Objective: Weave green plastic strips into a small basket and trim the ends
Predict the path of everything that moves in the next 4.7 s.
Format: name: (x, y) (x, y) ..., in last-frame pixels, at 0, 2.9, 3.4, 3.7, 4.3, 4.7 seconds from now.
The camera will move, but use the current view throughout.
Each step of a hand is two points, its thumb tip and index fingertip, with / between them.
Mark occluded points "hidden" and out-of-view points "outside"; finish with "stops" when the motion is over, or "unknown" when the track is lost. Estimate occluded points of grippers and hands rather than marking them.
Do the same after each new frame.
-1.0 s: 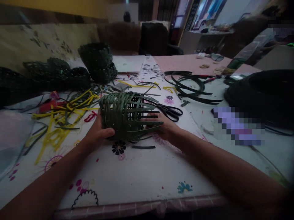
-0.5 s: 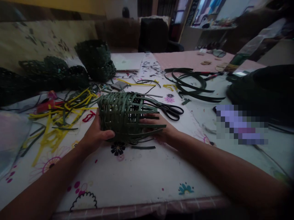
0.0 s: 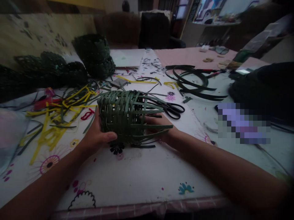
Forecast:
partly woven green basket: (124, 116) (118, 114) (120, 115) (121, 115) (121, 117) (120, 117)

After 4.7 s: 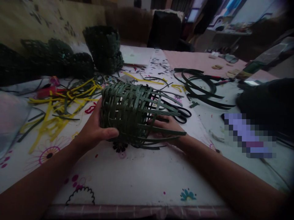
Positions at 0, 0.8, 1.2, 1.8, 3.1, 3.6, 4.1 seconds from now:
partly woven green basket: (129, 114) (132, 116) (130, 116) (130, 117) (130, 116) (125, 109) (125, 110)
right hand: (146, 119)/(148, 123) (145, 123)/(146, 124) (147, 123)/(145, 122) (148, 124)/(144, 123) (146, 123)/(144, 123) (148, 119)/(151, 116) (148, 119)/(152, 119)

